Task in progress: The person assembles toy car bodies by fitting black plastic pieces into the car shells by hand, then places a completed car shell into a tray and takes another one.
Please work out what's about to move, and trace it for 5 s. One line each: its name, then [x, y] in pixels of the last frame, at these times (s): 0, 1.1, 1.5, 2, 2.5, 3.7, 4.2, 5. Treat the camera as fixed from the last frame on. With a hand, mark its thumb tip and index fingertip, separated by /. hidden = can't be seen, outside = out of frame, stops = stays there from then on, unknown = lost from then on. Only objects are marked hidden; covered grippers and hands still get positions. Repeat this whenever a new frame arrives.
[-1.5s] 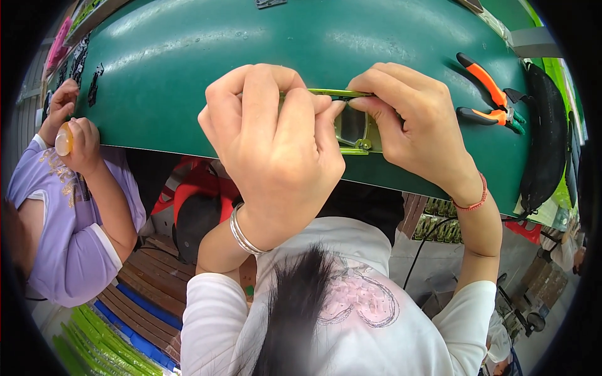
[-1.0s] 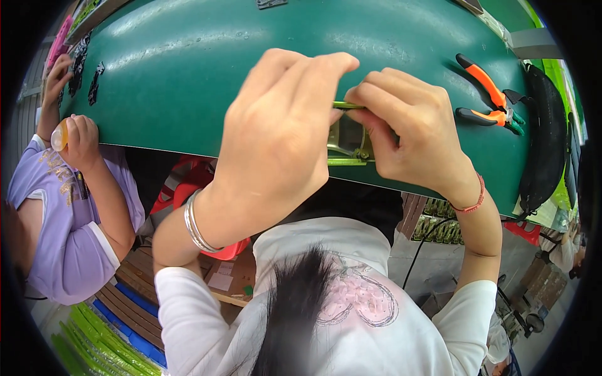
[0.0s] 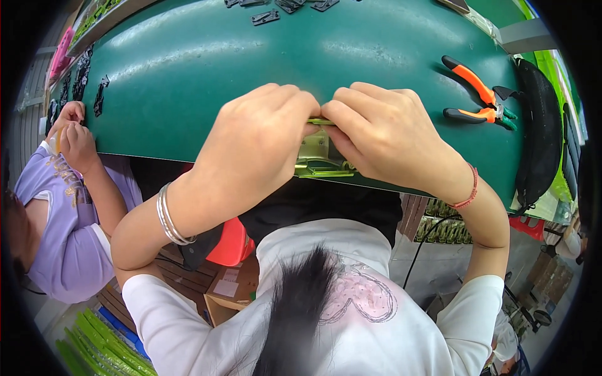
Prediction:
green toy car shell: [322, 150] [305, 156] [390, 98] [391, 105] [352, 150] [348, 112] [347, 116] [332, 131]
left hand: [302, 127]/[311, 111] [208, 78]/[292, 79] [256, 100]/[269, 64] [304, 125]/[304, 119] [319, 160]/[316, 152] [123, 80]/[109, 79] [201, 83]/[184, 55] [285, 157]/[307, 144]
right hand: [340, 130]/[342, 120] [325, 146]/[311, 142] [354, 107]/[352, 165] [353, 125]/[351, 183] [343, 170]/[331, 195] [366, 100]/[346, 65] [362, 109]/[348, 71] [367, 151]/[360, 139]

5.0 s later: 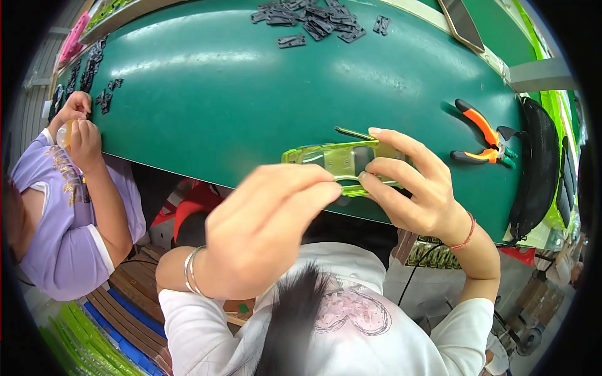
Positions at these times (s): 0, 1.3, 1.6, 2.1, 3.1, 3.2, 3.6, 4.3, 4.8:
green toy car shell: [346, 166] [342, 181] stops
black plastic piece: hidden [358, 197] [355, 195] [356, 195] [353, 199] [352, 199] [351, 193] [330, 196] [294, 77]
left hand: [304, 193]/[329, 186] [319, 216]/[340, 194] [315, 212]/[336, 188] [313, 207]/[338, 186] [326, 199]/[338, 191] [326, 197]/[339, 188] [318, 201]/[336, 187] [297, 216]/[305, 201] [261, 96]/[269, 66]
right hand: [377, 188]/[372, 178] [380, 210]/[381, 197] [378, 213]/[380, 198] [378, 208]/[383, 196] [381, 215]/[385, 195] [378, 208]/[383, 195] [375, 210]/[386, 199] [373, 205]/[386, 201] [377, 203]/[383, 197]

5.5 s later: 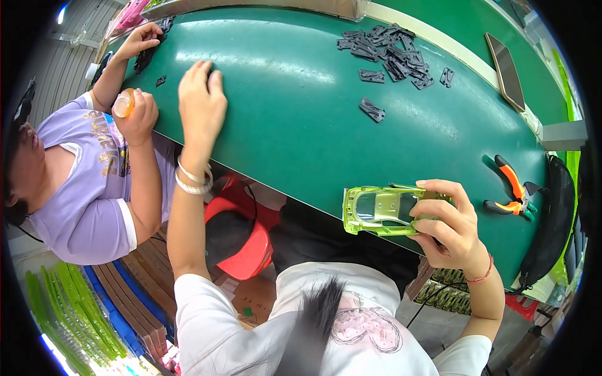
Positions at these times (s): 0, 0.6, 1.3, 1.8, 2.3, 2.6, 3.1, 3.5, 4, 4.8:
bunch of black plastic pieces: [180, 76] [277, 110] stops
black plastic piece: hidden hidden hidden [292, 104] [313, 141] [305, 152] [313, 144] [322, 155] [400, 230] [404, 230]
left hand: [216, 74]/[209, 64] [250, 101]/[248, 93] [262, 106]/[280, 101] [283, 115]/[286, 101] [303, 150]/[302, 142] [299, 161]/[299, 153] [307, 157]/[300, 141] [313, 163]/[310, 155] [369, 236]/[387, 225] [364, 238]/[390, 224]

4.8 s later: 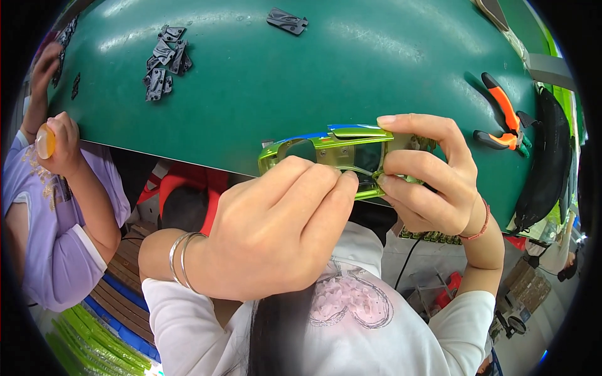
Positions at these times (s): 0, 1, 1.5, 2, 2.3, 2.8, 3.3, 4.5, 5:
green toy car shell: [346, 158] [345, 163] [344, 166] [342, 170] [341, 166] [341, 166] [343, 166] [336, 169] [351, 155]
black plastic piece: [364, 183] [365, 187] [366, 190] [360, 192] [362, 189] [363, 189] [365, 191] [354, 195] hidden
left hand: [308, 201]/[340, 178] [315, 209]/[339, 179] [312, 226]/[340, 187] [306, 222]/[333, 188] [306, 215]/[335, 184] [313, 214]/[339, 183] [316, 215]/[341, 188] [308, 219]/[330, 186] [330, 212]/[347, 184]
right hand: [389, 188]/[398, 178] [392, 197]/[401, 184] [390, 201]/[393, 181] [388, 203]/[385, 183] [391, 200]/[384, 177] [391, 199]/[394, 186] [388, 206]/[393, 184] [376, 205]/[376, 195] [383, 214]/[379, 185]

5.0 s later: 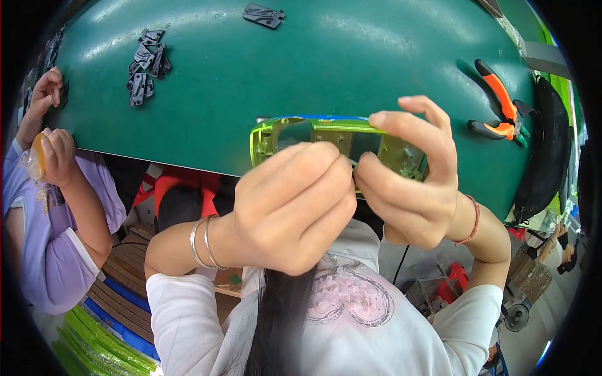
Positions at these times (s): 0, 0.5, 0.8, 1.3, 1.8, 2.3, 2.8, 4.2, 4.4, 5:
green toy car shell: [339, 146] [348, 133] [362, 161] [361, 176] [365, 172] [376, 169] [382, 193] [354, 145] [355, 147] [348, 127]
left hand: [320, 205]/[335, 176] [333, 175]/[342, 158] [355, 173]/[361, 110] [329, 28]/[374, 82] [350, 179]/[329, 176] [392, 179]/[363, 171] [415, 123]/[378, 102] [319, 190]/[333, 177] [321, 194]/[325, 142] [315, 174]/[292, 113]
right hand: [374, 206]/[369, 176] [364, 184]/[366, 163] [378, 180]/[382, 161] [426, 134]/[396, 172] [382, 201]/[378, 188] [386, 194]/[384, 195] [418, 134]/[394, 188] [353, 192]/[359, 178] [350, 193]/[354, 183] [400, 132]/[406, 103]

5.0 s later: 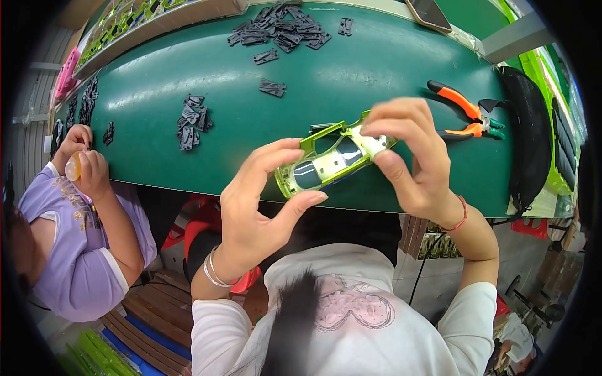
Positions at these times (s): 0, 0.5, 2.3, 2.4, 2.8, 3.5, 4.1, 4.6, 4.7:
green toy car shell: [334, 158] [345, 166] hidden hidden hidden hidden hidden hidden hidden
black plastic piece: [272, 88] [272, 88] [272, 88] [272, 88] [272, 88] [272, 88] [272, 91] [285, 122] [308, 132]
green toy car shell: hidden hidden outside outside outside [316, 129] [320, 147] [316, 152] [315, 152]
left hand: [319, 195]/[298, 154] [328, 207]/[314, 150] outside outside outside [306, 179]/[313, 161] [263, 92]/[267, 75] [267, 124]/[262, 114] [278, 134]/[275, 127]
right hand: [369, 155]/[367, 133] [350, 199]/[347, 133] [351, 144]/[321, 119] [352, 145]/[321, 119] [341, 149]/[318, 121] [331, 167]/[335, 129] [342, 177]/[345, 162] [341, 132]/[331, 117] [342, 135]/[335, 124]

